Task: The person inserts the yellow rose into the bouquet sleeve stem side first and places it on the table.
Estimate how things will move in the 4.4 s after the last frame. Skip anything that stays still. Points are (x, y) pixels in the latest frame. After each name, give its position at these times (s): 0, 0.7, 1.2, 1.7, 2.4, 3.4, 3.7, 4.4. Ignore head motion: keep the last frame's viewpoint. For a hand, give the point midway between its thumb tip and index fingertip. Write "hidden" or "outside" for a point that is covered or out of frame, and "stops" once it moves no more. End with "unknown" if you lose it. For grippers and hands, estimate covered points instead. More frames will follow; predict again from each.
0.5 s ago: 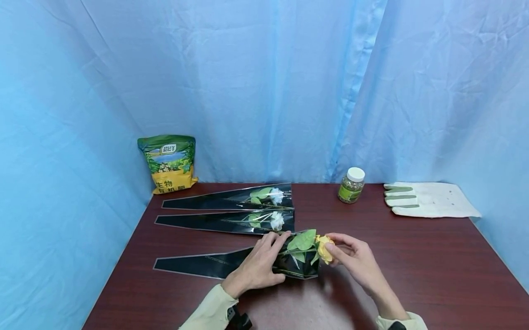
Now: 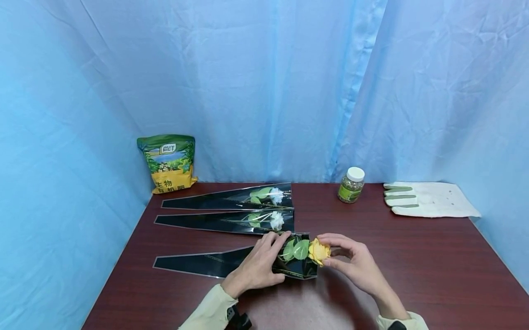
yellow rose: (319, 251) (315, 254) (316, 250) (318, 254) (306, 251) (291, 254) (288, 253) (278, 253)
black bouquet sleeve: (229, 261) (229, 262) (229, 261) (229, 261) (228, 260) (227, 259) (226, 258) (214, 260)
left hand: (292, 250) (292, 250) (292, 249) (293, 249) (292, 248) (289, 247) (289, 247) (278, 247)
right hand: (323, 249) (320, 255) (324, 250) (326, 245) (315, 250) (300, 257) (299, 255) (297, 263)

